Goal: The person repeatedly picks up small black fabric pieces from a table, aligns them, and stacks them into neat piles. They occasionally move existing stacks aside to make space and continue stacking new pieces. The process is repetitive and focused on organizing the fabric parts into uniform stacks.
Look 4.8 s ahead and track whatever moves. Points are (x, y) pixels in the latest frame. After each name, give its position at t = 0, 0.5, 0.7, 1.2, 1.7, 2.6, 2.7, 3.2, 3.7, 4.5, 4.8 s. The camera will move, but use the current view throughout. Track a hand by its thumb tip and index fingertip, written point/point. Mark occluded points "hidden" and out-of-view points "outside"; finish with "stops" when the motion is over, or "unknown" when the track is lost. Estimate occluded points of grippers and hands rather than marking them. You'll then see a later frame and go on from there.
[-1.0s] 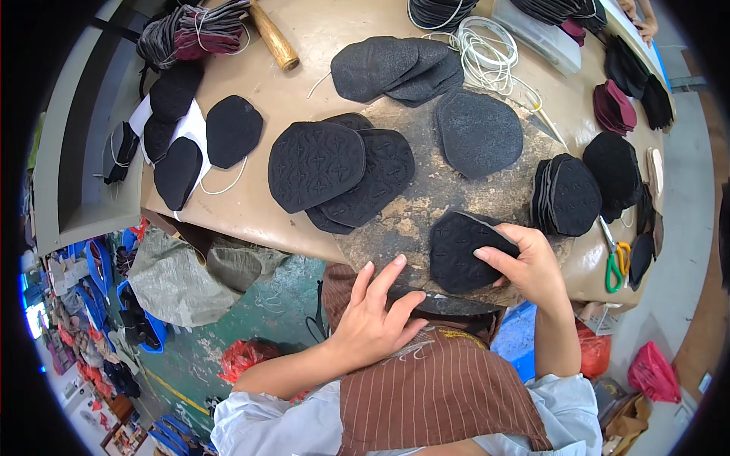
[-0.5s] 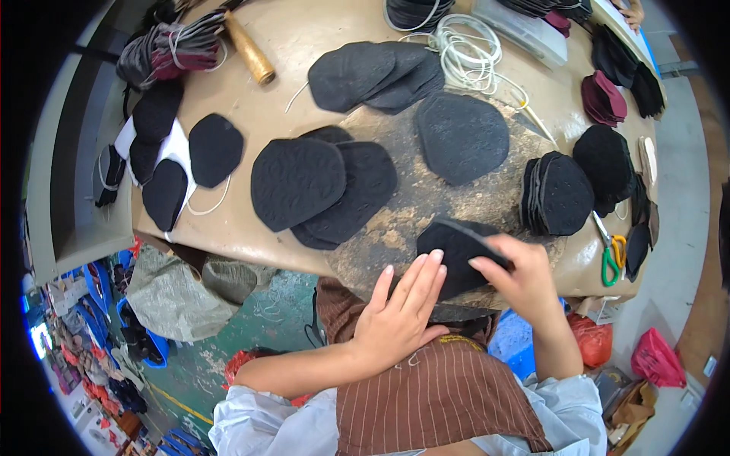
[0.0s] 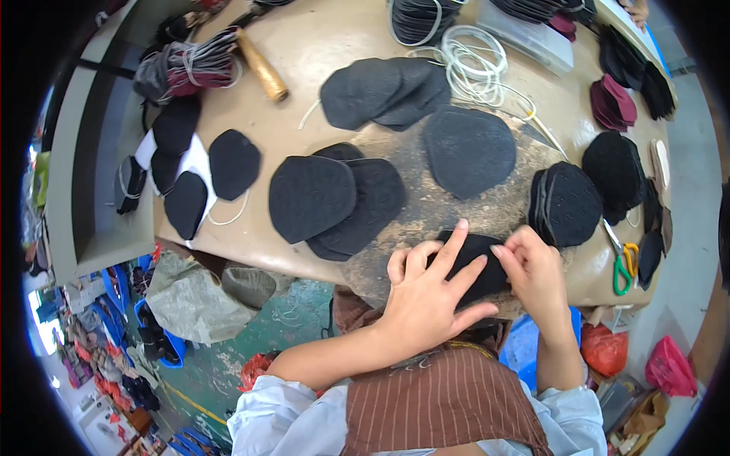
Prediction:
black embossed fabric piece: (470, 267) (403, 289) (355, 234) (370, 254) (345, 235) (335, 213) (335, 213) (335, 213) (335, 213) (335, 213) hidden
black embossed fabric piece: (311, 197) (322, 195) (350, 191) (384, 236) (364, 217) hidden hidden hidden hidden hidden hidden
black embossed fabric piece: hidden hidden hidden hidden hidden (568, 203) (570, 203) (577, 214) (468, 276) (462, 280) (329, 212)
left hand: (480, 313)/(479, 261) (304, 217)/(266, 186) (309, 245)/(302, 217) (386, 291)/(320, 253) (344, 251)/(291, 211) (438, 313)/(449, 298) (439, 314)/(450, 301) (425, 332)/(438, 311) (417, 329)/(434, 313) (461, 317)/(447, 259) (316, 221)/(263, 175)
right hand: (499, 254)/(512, 258) (454, 269)/(446, 235) (406, 220)/(398, 208) (430, 232)/(413, 227) (432, 235)/(428, 208) (569, 223)/(597, 186) (571, 223)/(600, 188) (587, 239)/(600, 221) (480, 266)/(483, 251) (471, 279)/(482, 265) (576, 215)/(590, 193)

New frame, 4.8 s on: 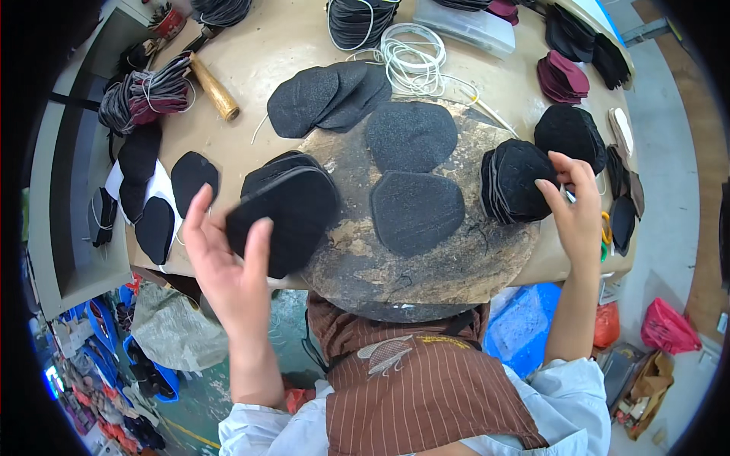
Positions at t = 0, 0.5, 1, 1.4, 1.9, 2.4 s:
black embossed fabric piece: (283, 220) (266, 204) stops
dark gray textured pad: (416, 212) (416, 212) (418, 208) (419, 259) stops
left hand: (269, 229)/(216, 191) (431, 329)/(419, 265) (418, 265)/(424, 235) (410, 320)/(417, 295) (405, 329)/(413, 305) (393, 331)/(404, 313)
right hand: (534, 189)/(546, 165) (542, 184)/(557, 168) (541, 175)/(552, 147) (542, 183)/(552, 160) (539, 179)/(550, 169) (536, 191)/(544, 175)

